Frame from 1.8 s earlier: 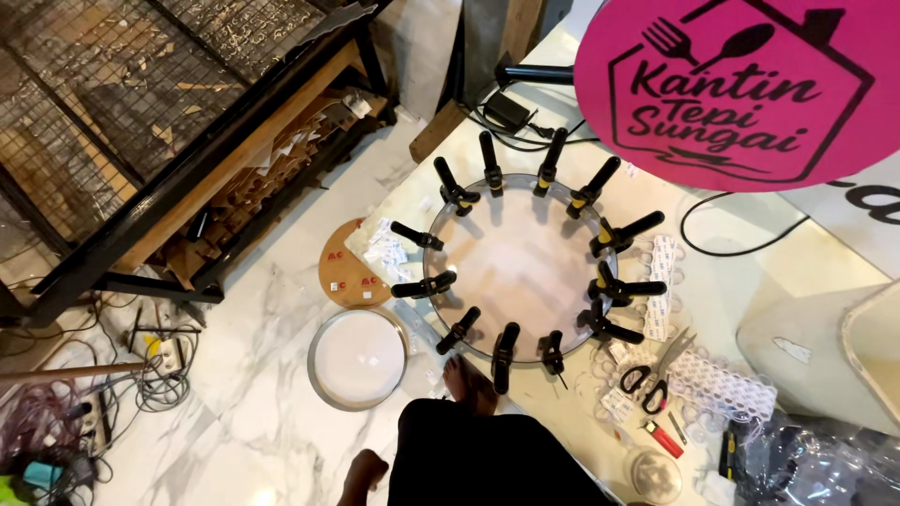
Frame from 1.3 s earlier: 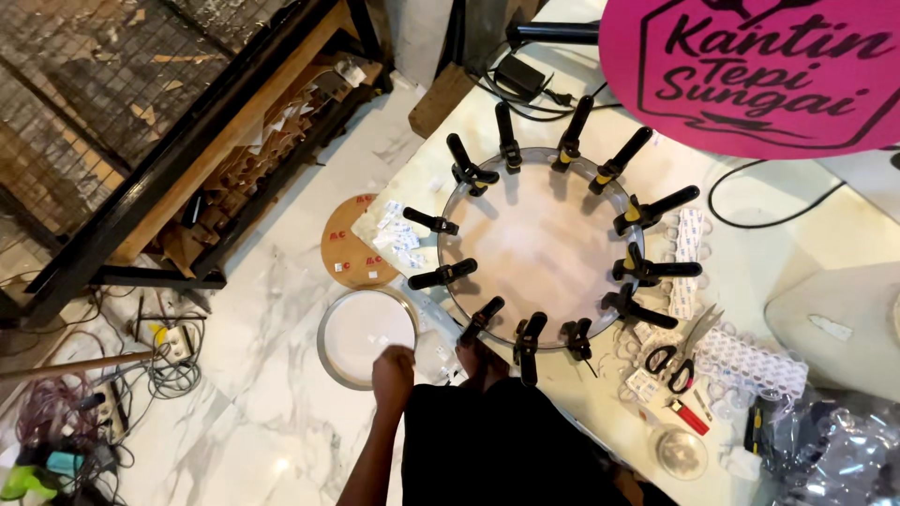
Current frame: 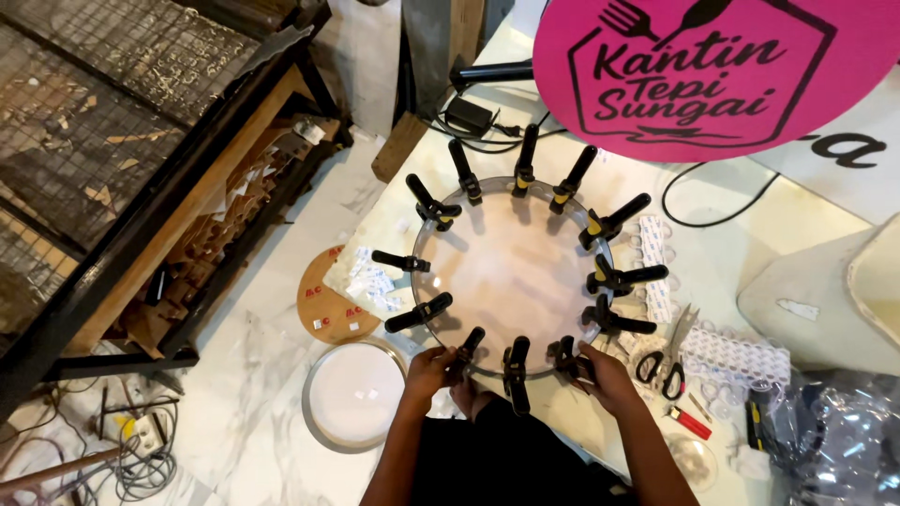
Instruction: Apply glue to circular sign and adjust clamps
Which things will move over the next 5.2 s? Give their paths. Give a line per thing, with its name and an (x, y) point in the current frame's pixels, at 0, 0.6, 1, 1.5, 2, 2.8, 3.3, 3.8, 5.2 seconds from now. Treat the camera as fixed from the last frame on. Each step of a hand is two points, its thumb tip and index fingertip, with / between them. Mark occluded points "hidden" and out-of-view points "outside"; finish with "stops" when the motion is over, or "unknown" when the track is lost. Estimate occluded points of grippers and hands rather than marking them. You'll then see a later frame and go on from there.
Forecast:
left hand: (458, 344)/(451, 350) (455, 344)/(450, 350) (456, 345)/(449, 353) (451, 353)/(451, 351) (466, 398)/(464, 397) (485, 380)/(498, 365) (487, 373)/(488, 362) (489, 372)/(488, 364) (490, 377)/(490, 371)
right hand: (581, 341)/(575, 351) (579, 343)/(579, 357) (594, 349)/(589, 350) (578, 359)/(577, 359) (579, 364)/(580, 364) (540, 405)/(536, 382) (535, 383)/(528, 366) (530, 384)/(530, 376) (532, 376)/(527, 369)

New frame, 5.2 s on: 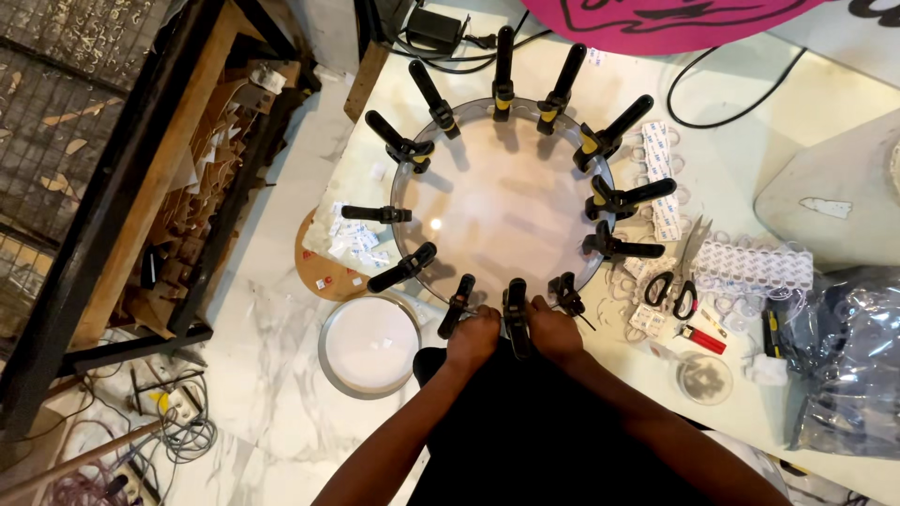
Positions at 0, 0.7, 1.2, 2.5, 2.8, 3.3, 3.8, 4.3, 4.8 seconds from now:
left hand: (489, 325)/(489, 319) (406, 318)/(412, 300) (424, 305)/(434, 297) (430, 295)/(432, 297) (430, 295)/(432, 298) (428, 297)/(430, 297) (427, 293)/(434, 287) (434, 295)/(439, 287) (439, 294)/(440, 288)

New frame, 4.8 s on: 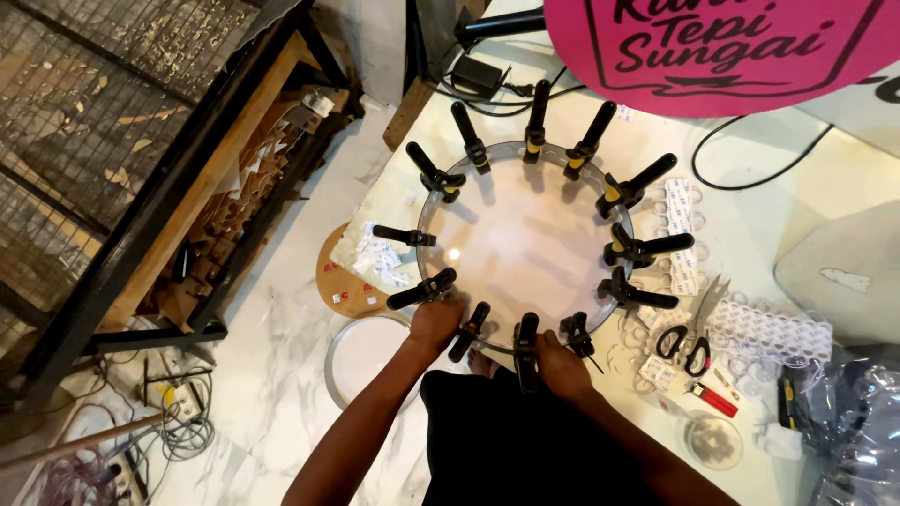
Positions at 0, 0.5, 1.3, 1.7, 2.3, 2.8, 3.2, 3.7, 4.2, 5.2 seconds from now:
left hand: (454, 316)/(455, 311) (455, 321)/(456, 313) (453, 314)/(454, 312) (451, 312)/(456, 304) (451, 311)/(455, 308) (454, 322)/(459, 317) (452, 314)/(455, 316) (450, 317)/(453, 318) (453, 316)/(455, 317) (410, 430)/(412, 418)
right hand: (544, 357)/(539, 346) (541, 354)/(537, 343) (542, 354)/(541, 344) (539, 351)/(541, 343) (539, 353)/(540, 342) (543, 361)/(541, 344) (539, 355)/(542, 342) (540, 355)/(543, 330) (540, 358)/(540, 331) (641, 500)/(642, 491)

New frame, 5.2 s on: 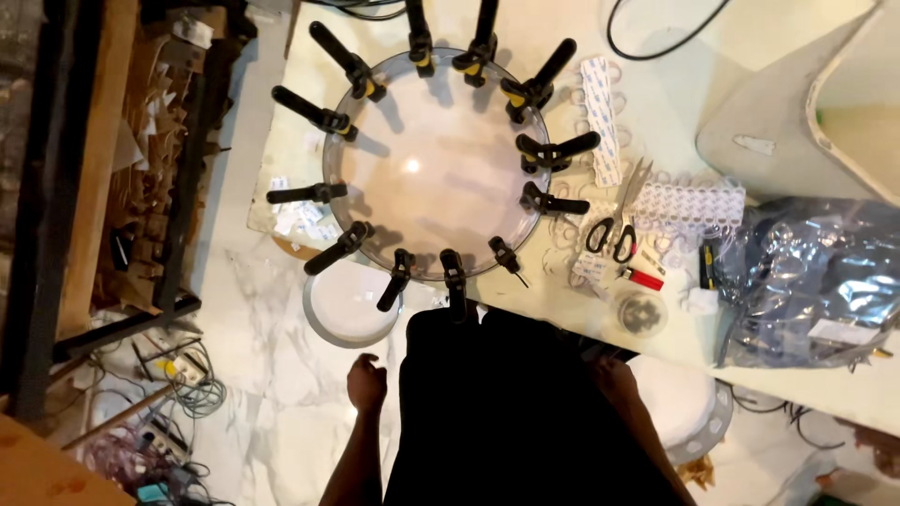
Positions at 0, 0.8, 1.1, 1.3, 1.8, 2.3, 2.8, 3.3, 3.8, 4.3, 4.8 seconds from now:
left hand: (377, 367)/(377, 357) (438, 299)/(441, 295) (426, 289)/(436, 295) (440, 270)/(451, 285) (454, 275)/(457, 280) stops
right hand: (593, 372)/(594, 365) (603, 338)/(611, 338) (592, 331)/(599, 320) (576, 329)/(582, 305) (518, 302)/(484, 235) (516, 283)/(499, 245) (511, 249)/(514, 251) stops

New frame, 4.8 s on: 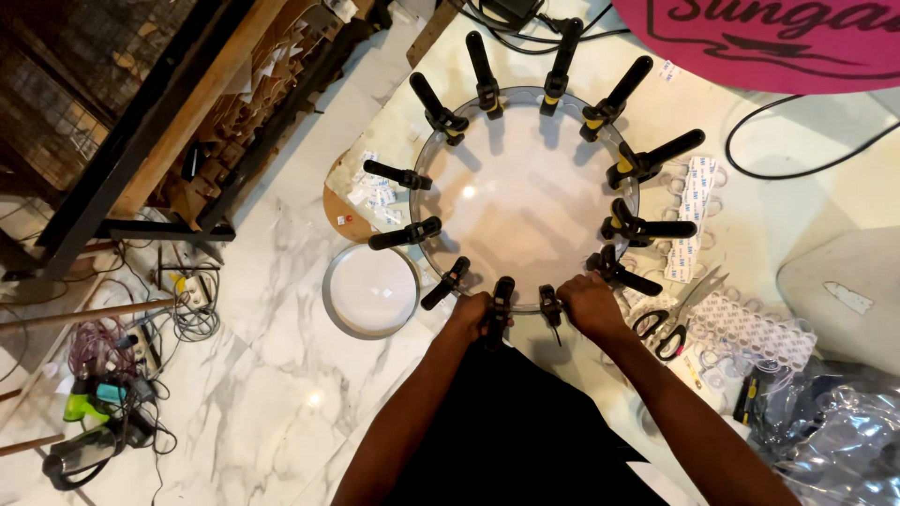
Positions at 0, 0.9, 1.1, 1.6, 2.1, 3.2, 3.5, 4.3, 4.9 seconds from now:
right hand: (560, 297)/(562, 301) (559, 298)/(561, 299) (558, 299)/(560, 300) (557, 304)/(558, 296) (560, 312)/(558, 297) stops

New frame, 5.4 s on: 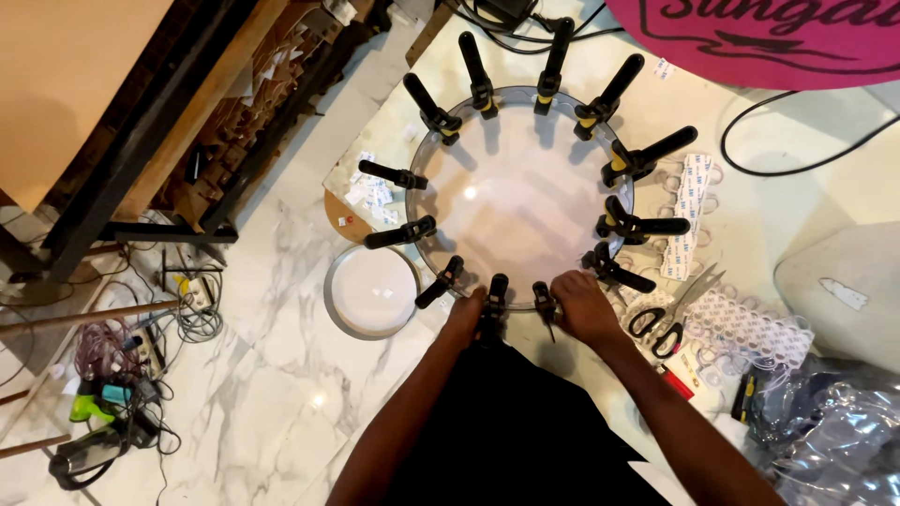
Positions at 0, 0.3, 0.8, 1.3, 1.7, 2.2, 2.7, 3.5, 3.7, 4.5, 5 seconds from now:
left hand: (484, 291)/(486, 305) (477, 347)/(483, 347) (532, 331)/(530, 292) (520, 317)/(513, 303) (527, 308)/(512, 293) (524, 314)/(516, 296) (527, 306)/(522, 300) (528, 310)/(525, 303) (529, 320)/(527, 292) (534, 307)/(542, 299) (535, 314)/(540, 300)
right hand: (554, 315)/(553, 294) (550, 346)/(554, 300) (557, 309)/(553, 279) (572, 307)/(567, 286) (565, 296)/(561, 296) (563, 298)/(562, 296) (561, 290)/(563, 291) (558, 311)/(549, 284) (558, 310)/(548, 288) (552, 320)/(550, 297) (543, 338)/(540, 275)

